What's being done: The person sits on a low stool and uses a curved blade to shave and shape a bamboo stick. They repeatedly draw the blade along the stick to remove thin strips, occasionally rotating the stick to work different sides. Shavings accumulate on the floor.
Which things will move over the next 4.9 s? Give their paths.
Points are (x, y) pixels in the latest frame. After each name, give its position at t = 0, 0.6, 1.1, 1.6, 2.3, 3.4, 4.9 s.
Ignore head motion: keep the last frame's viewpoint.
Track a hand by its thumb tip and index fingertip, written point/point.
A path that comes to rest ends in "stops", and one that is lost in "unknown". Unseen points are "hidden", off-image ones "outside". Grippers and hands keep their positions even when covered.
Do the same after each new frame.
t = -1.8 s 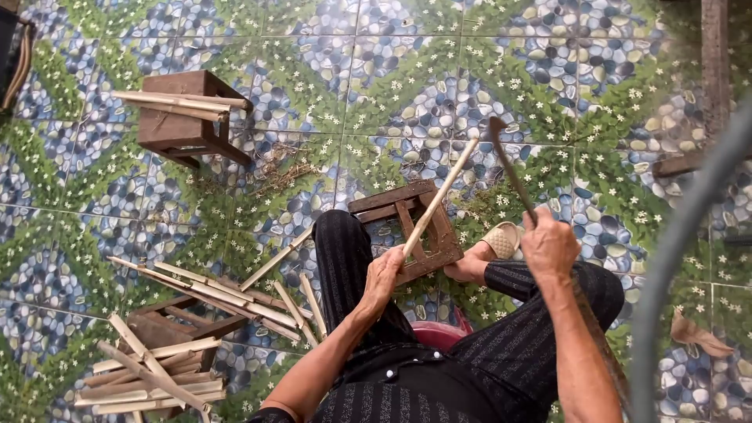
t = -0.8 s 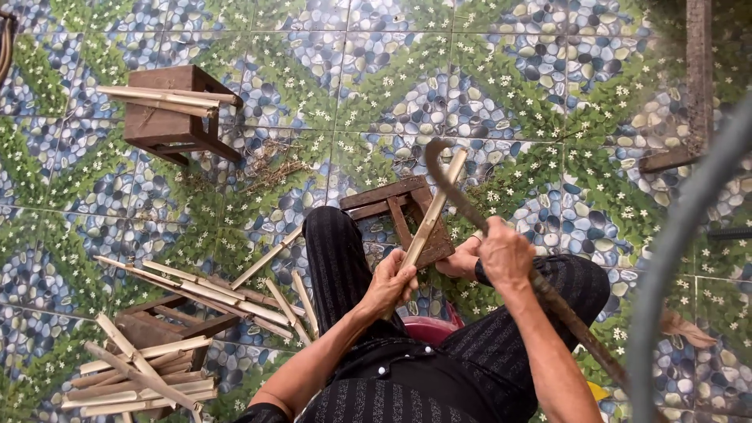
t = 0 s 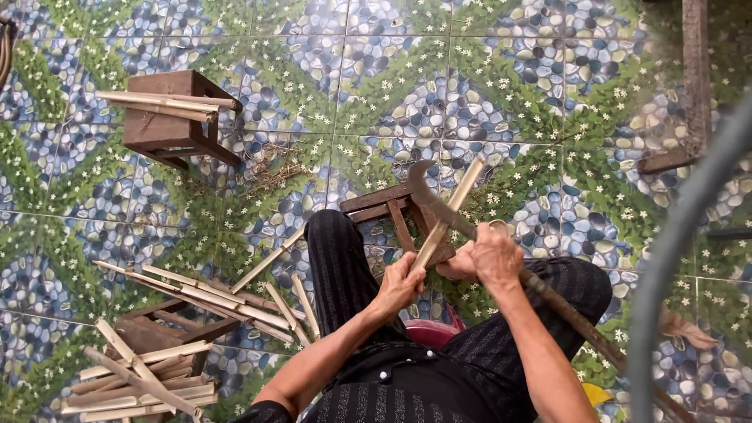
split bamboo stick: (444, 223) (449, 246) (444, 240) (441, 244) (443, 227) (438, 227) (449, 246)
long-handled curved blade: (525, 276) (537, 266) (534, 260) (545, 252) (534, 257) (535, 260) (557, 253)
left hand: (424, 272)/(426, 272) (428, 289)/(428, 290) (425, 287)/(427, 288) (418, 291)/(414, 299) (421, 271)/(427, 272) (416, 272)/(423, 261) (422, 294)/(417, 270)
right hand: (472, 246)/(481, 242) (500, 228)/(500, 224) (498, 219)/(496, 222) (507, 196)/(508, 215) (491, 220)/(487, 224) (496, 210)/(492, 219) (517, 211)/(516, 213)

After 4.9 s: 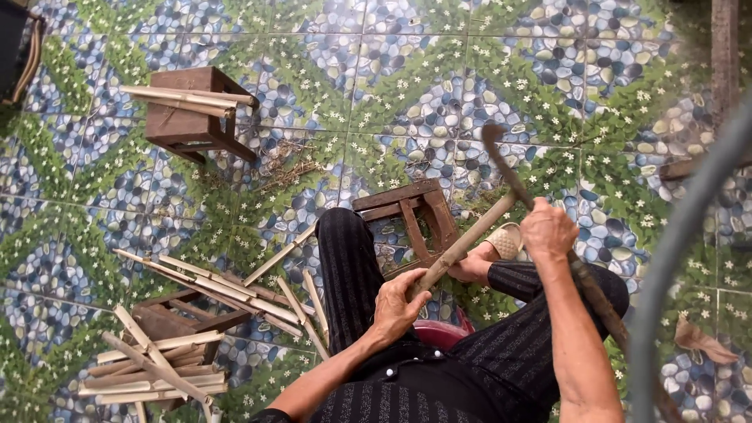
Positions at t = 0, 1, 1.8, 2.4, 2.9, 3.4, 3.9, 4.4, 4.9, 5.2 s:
split bamboo stick: (461, 247) (442, 220) (362, 190) (378, 197) (365, 212) (362, 213) (359, 211) (353, 203) stops
long-handled curved blade: (571, 258) (485, 271) (471, 274) (467, 274) (434, 285) (432, 278) (423, 285) (429, 264) (413, 271) (415, 269)
left hand: (431, 294)/(427, 270) (435, 212)/(409, 194) (361, 187)/(355, 195) (366, 197)/(362, 209) (345, 207)/(346, 214) (341, 212)/(344, 219) (334, 210)/(335, 215) (324, 197)/(326, 200) stops
right hand: (531, 215)/(530, 216) (433, 225)/(454, 241) (452, 216)/(443, 220) (443, 225)/(442, 215) (402, 252)/(401, 236) (405, 246)/(405, 244) (389, 250)/(388, 250) (400, 227)/(400, 227) (382, 238)/(382, 237) (386, 233)/(384, 236)

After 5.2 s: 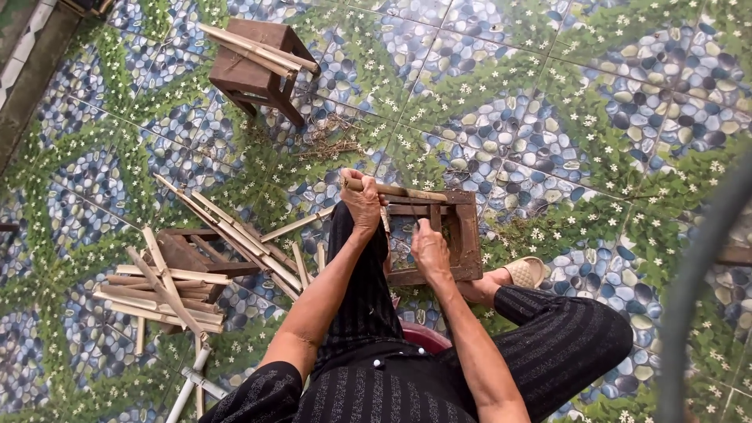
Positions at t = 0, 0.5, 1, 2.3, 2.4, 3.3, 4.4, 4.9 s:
split bamboo stick: (394, 190) (395, 190) (393, 190) (392, 186) (390, 186) (391, 184) (413, 191) (428, 207)
long-handled curved blade: (436, 274) (445, 269) (443, 271) (448, 268) (443, 272) (445, 266) (488, 260) (507, 268)
left hand: (368, 176)/(367, 180) (368, 175)/(368, 180) (365, 175)/(365, 179) (365, 170)/(363, 175) (361, 171)/(360, 174) (362, 168)/(359, 170) (363, 193)/(373, 198) (371, 214)/(379, 218)
right hand: (417, 231)/(414, 233) (427, 229)/(428, 226) (423, 231)/(422, 231) (436, 222)/(438, 222) (426, 229)/(428, 227) (427, 224)/(429, 226) (477, 204)/(482, 204) (505, 208)/(507, 206)

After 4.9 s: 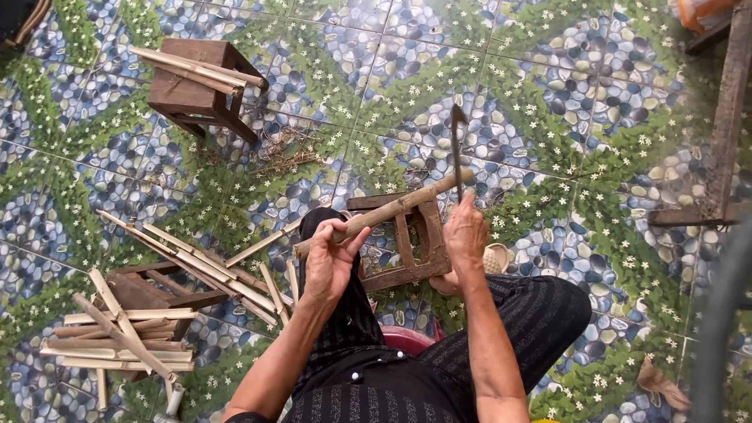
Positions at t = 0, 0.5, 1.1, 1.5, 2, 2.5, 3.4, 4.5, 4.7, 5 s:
split bamboo stick: (384, 213) (397, 210) (365, 220) (360, 226) (365, 229) (342, 223) (359, 221) (362, 219) (370, 226) (381, 231)
long-handled curved blade: (468, 261) (463, 272) (480, 267) (436, 282) (430, 284) (449, 287) (457, 299) (463, 283) (492, 292) (494, 300)
left hand: (330, 227)/(338, 230) (344, 227)/(351, 228) (333, 234)/(342, 235) (346, 226)/(355, 230) (368, 221)/(372, 219) (342, 217)/(348, 216) (362, 215)/(366, 212) (344, 218)/(363, 206) (351, 226)/(371, 221) (355, 233)/(374, 231)
right hand: (458, 204)/(460, 202) (449, 215)/(447, 213) (472, 205)/(470, 209) (409, 248)/(409, 245) (398, 244)/(401, 247) (430, 245)/(441, 236) (427, 256)/(445, 247) (435, 230)/(438, 228) (444, 229)/(448, 226) (450, 236)/(448, 238)

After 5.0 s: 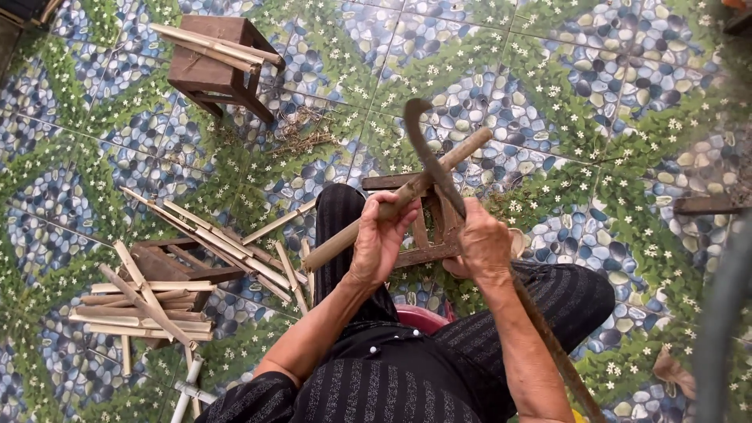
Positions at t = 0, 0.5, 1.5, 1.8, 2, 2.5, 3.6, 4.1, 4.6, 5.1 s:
split bamboo stick: (398, 200) (403, 209) (428, 266) (435, 250) (435, 245) (419, 217) (411, 248) (409, 255) (413, 239) (414, 250)
long-handled curved blade: (510, 274) (519, 273) (531, 257) (536, 257) (532, 260) (494, 294) (518, 282) (523, 273) (531, 272) (524, 280)
left hand: (373, 202)/(391, 200) (375, 210)/(391, 210) (430, 277)/(429, 240) (401, 242)/(429, 258) (415, 266)/(424, 253) (409, 235)/(411, 221) (401, 259)/(410, 249) (398, 266)/(411, 256) (403, 251)/(414, 243) (399, 266)/(411, 256)
right hand: (467, 209)/(465, 212) (472, 200)/(475, 211) (509, 183)/(507, 203) (516, 179)/(516, 193) (520, 176)/(522, 182) (450, 252)/(448, 230) (478, 221)/(475, 224) (485, 209)/(489, 219) (497, 206)/(501, 219) (486, 219)/(488, 220)

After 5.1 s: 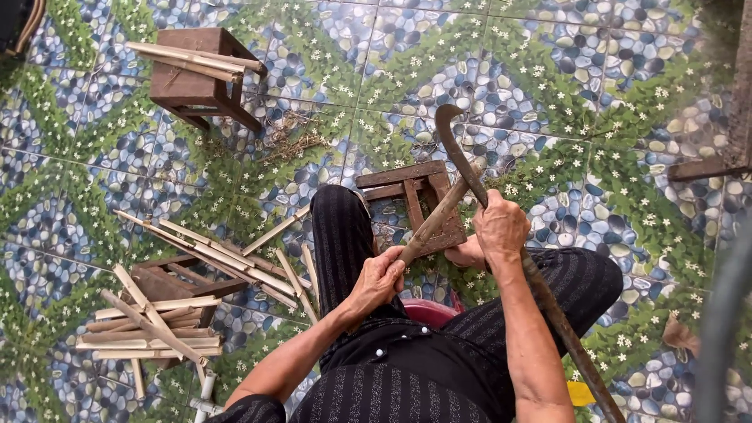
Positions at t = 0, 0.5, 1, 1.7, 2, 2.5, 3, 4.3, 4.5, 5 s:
long-handled curved blade: (528, 264) (538, 260) (518, 270) (531, 264) (520, 268) (519, 265) (525, 260) (515, 271) (529, 263) (510, 271)
left hand: (402, 262)/(413, 252) (400, 262)/(412, 254) (403, 252)/(412, 241) (401, 263)/(413, 254) (406, 251)/(412, 239) (405, 258)/(412, 247) (405, 263)/(412, 253) (407, 253)/(414, 241) (405, 267)/(412, 255) (409, 246)/(415, 232)
right hand: (484, 207)/(486, 208) (493, 193)/(496, 206) (469, 215)/(472, 225) (483, 198)/(489, 208) (472, 213)/(475, 219) (468, 215)/(471, 221) (482, 210)/(485, 208) (463, 223)/(466, 228) (478, 209)/(480, 213) (459, 229)/(462, 231)

